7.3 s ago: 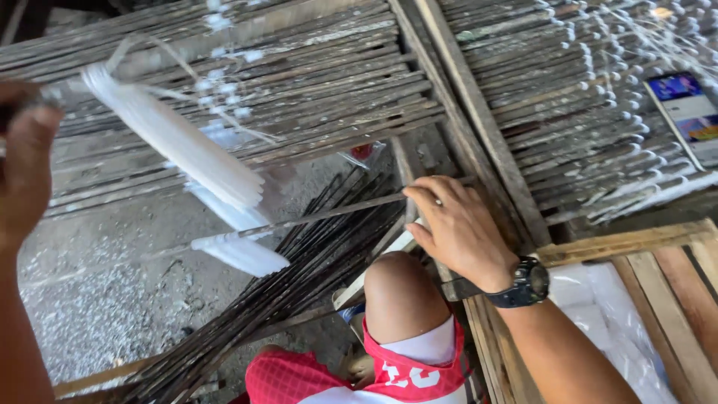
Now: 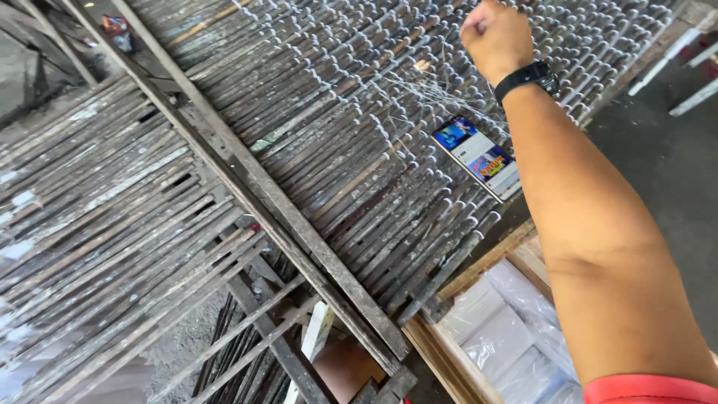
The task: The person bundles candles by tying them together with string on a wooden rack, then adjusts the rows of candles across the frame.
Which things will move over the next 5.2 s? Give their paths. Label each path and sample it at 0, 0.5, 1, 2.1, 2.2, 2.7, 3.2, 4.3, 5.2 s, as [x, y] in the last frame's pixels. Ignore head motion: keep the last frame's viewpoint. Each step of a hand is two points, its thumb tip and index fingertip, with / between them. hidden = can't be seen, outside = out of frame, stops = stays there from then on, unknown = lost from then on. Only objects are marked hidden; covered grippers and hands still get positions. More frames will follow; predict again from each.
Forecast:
thin wooden rod: [163, 393] [163, 393] hidden outside outside outside outside outside outside
piece of white string: hidden hidden hidden hidden hidden outside [372, 403] outside outside
right hand: [465, 33]/[465, 38] [574, 2]/[568, 8] [704, 403]/[665, 358] outside outside outside/[240, 403] outside outside outside

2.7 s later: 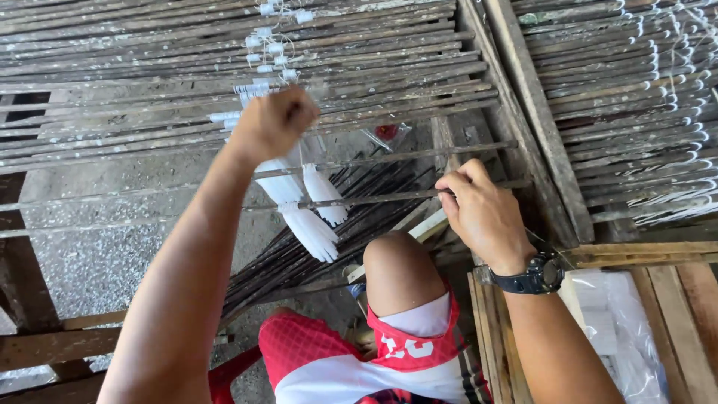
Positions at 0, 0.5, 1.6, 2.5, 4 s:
thin wooden rod: [258, 209] [261, 208] [263, 225] stops
piece of white string: [550, 247] [561, 243] [435, 231] [476, 288] [445, 310]
left hand: [314, 114]/[313, 121] [271, 142]/[268, 131] [340, 257]/[335, 244] [467, 322]/[458, 326] [389, 325]/[388, 328]
right hand: [443, 199]/[442, 190] [449, 195]/[450, 191] [451, 239]/[444, 222] [482, 311]/[475, 305] [478, 305]/[469, 304]

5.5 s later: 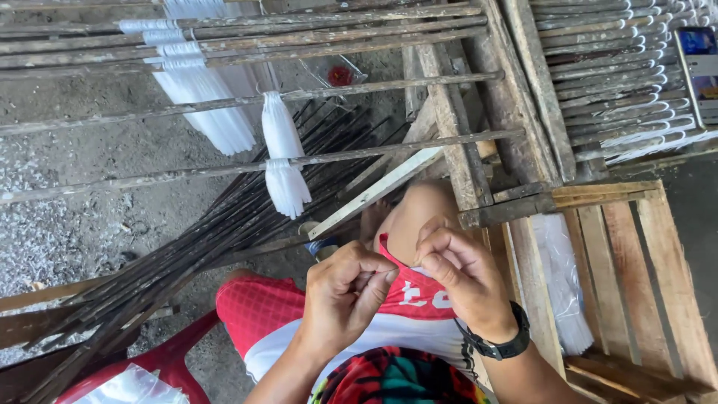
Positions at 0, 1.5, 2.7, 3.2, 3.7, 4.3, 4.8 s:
piece of white string: [408, 267] [238, 159] [243, 170] [267, 169] [270, 164] [277, 162] [279, 167]
left hand: [388, 270]/[390, 277] [178, 142]/[180, 143] [207, 180]/[200, 176] [240, 171]/[237, 173] [243, 172]/[244, 174] [259, 165]/[261, 167] [276, 172]/[265, 164]
right hand: [427, 254]/[423, 265] [281, 161]/[302, 165] [289, 161]/[297, 164] [289, 161]/[295, 166] [289, 161]/[293, 167] [290, 153]/[293, 158] [304, 152]/[290, 164]

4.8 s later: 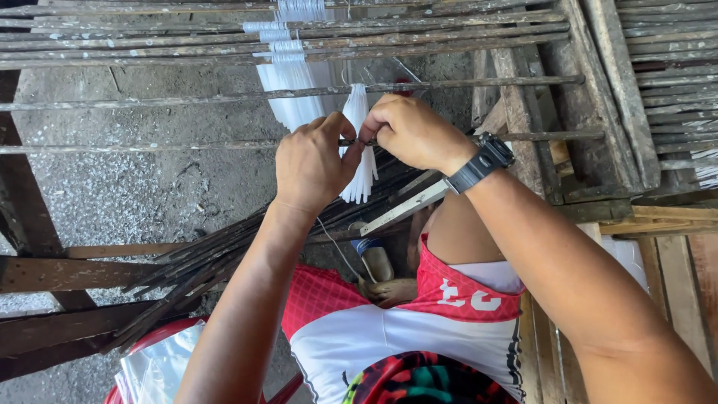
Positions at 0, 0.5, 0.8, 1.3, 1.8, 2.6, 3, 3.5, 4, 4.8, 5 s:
piece of white string: [359, 143] [361, 140] [358, 136] [380, 109] [380, 80] [422, 67] [406, 91] [419, 94] [426, 97] [487, 92] [476, 158]
left hand: [356, 147]/[347, 139] [350, 142]/[347, 140] [326, 142]/[322, 141] [374, 110]/[369, 115] [372, 59]/[357, 47] [380, 111]/[379, 111] [360, 114]/[357, 120] [372, 121]/[369, 124] [382, 122]/[383, 117] [482, 93]/[473, 99] [461, 142]/[465, 151]
right hand: [382, 131]/[368, 142] [372, 142]/[372, 139] [393, 113]/[393, 118] [392, 99]/[393, 100] [375, 103]/[371, 102] [405, 78]/[391, 79] [419, 71]/[404, 69] [453, 71]/[438, 69] [466, 73]/[449, 72] [499, 89]/[493, 91] [500, 169]/[484, 163]

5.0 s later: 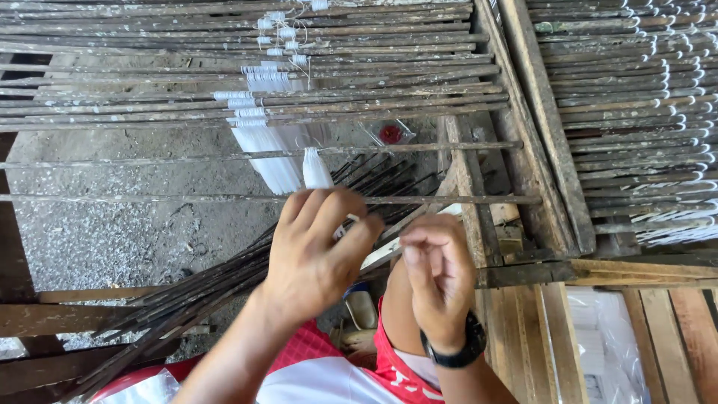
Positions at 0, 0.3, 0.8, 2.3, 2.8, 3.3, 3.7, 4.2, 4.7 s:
bunch of white candles: [323, 226] [323, 226] [323, 226] [323, 226] [323, 226] [323, 226] [325, 217] [325, 176] [318, 154]
thin wooden rod: [267, 199] [267, 199] [267, 199] [267, 199] [267, 199] [267, 199] [268, 181] [255, 146] [245, 141]
piece of white string: [384, 232] [337, 248] [333, 224] [342, 203] [354, 207] [341, 208] [321, 148] [317, 110] hidden
left hand: [365, 220]/[372, 226] [351, 279]/[354, 288] [322, 235]/[328, 237] [334, 198]/[339, 218] [342, 210]/[349, 193] [300, 201]/[298, 208] [310, 132]/[307, 134] [307, 111]/[310, 107] [318, 192]/[317, 191]
right hand: [407, 243]/[397, 235] [359, 263]/[343, 271] [352, 235]/[350, 237] [348, 203]/[351, 198] [366, 194]/[363, 200] [377, 202]/[375, 209] [365, 179]/[372, 165] [363, 149]/[371, 132] [360, 137]/[368, 125]

